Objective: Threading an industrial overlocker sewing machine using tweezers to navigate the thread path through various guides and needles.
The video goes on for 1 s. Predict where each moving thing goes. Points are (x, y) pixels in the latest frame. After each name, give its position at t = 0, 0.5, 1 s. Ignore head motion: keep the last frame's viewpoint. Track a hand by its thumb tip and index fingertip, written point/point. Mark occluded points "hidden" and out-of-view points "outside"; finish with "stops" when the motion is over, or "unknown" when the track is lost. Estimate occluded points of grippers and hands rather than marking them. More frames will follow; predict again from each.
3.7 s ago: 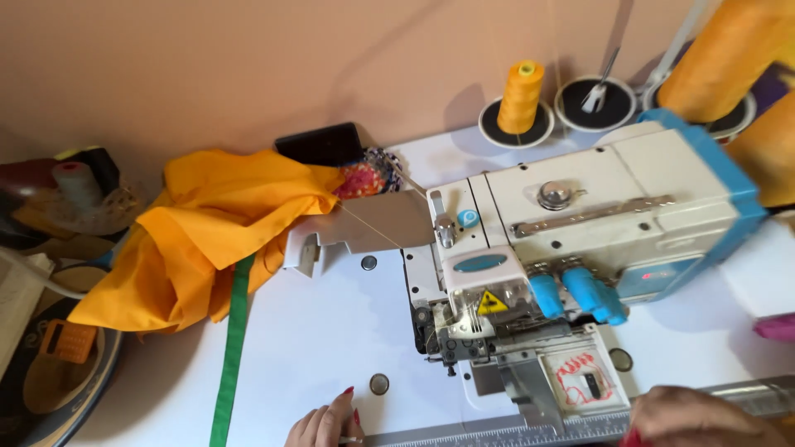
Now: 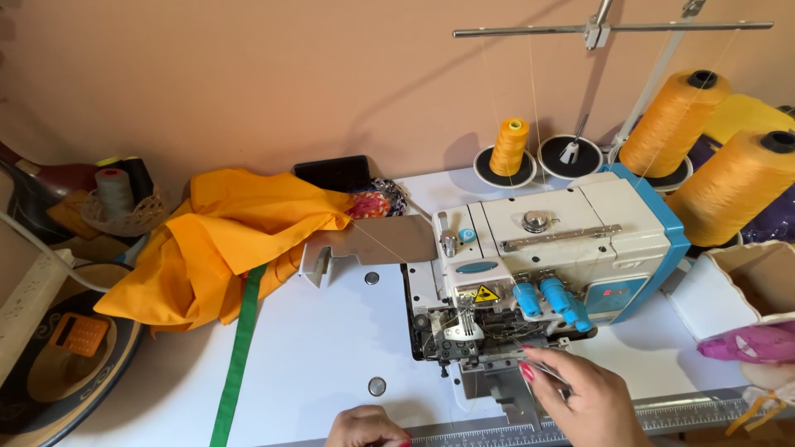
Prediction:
metal tweezers: (542, 368) (494, 328) (487, 318)
right hand: (535, 378)/(531, 352) (506, 343)/(495, 323) (507, 346)/(488, 323)

